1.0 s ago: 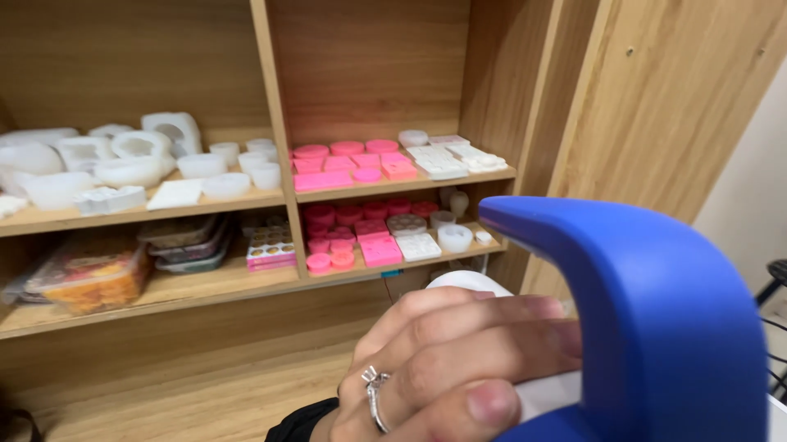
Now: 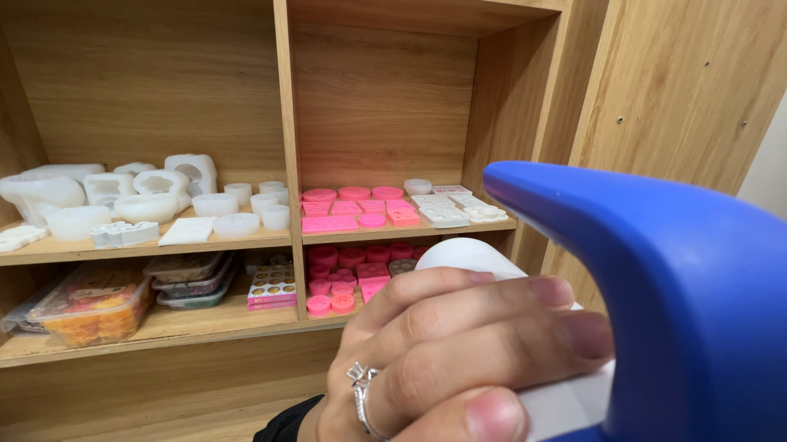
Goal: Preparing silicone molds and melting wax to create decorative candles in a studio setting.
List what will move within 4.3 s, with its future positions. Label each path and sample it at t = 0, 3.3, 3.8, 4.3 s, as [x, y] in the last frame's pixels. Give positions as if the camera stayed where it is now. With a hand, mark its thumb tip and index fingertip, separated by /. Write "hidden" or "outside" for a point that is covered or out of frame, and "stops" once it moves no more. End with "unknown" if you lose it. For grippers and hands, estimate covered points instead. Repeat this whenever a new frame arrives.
white bottle with blue handle and green lid: [609, 350] hidden hidden outside
right hand: [505, 311]/[544, 307] [593, 398]/[653, 420] [570, 345]/[629, 352] outside

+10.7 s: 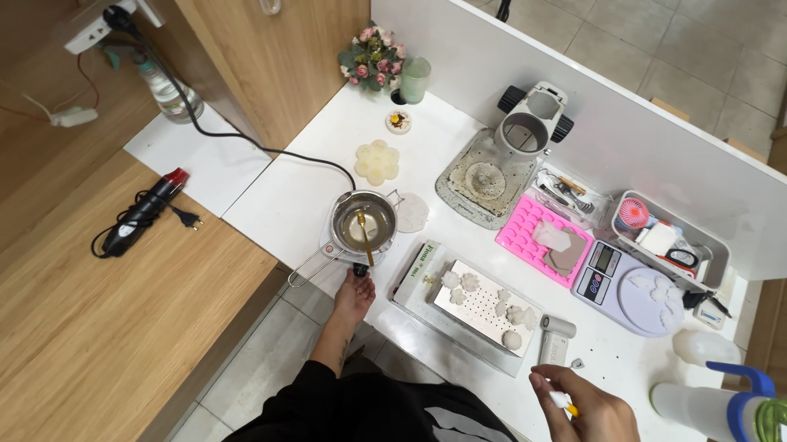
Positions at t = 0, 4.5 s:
right hand: [532, 379]/[539, 372] [104, 252]/[103, 250]

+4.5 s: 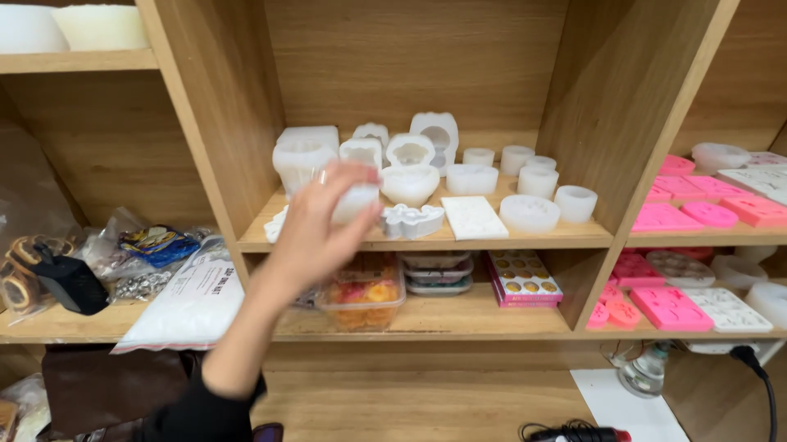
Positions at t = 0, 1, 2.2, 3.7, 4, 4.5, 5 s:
small round white silicone mold: [478, 158] [478, 158] [473, 155] [483, 123] [474, 154] stops
left hand: [379, 205]/[378, 181] [406, 131]/[400, 128] [406, 132]/[401, 129] [404, 106]/[407, 105] [402, 107]/[403, 109] [361, 67]/[363, 70] [379, 106]/[377, 106]
right hand: [560, 439]/[555, 435] [471, 188]/[479, 148] [478, 166]/[473, 132] [491, 135]/[495, 99] [487, 158]/[482, 141] [497, 124]/[493, 122] [542, 57]/[539, 60]

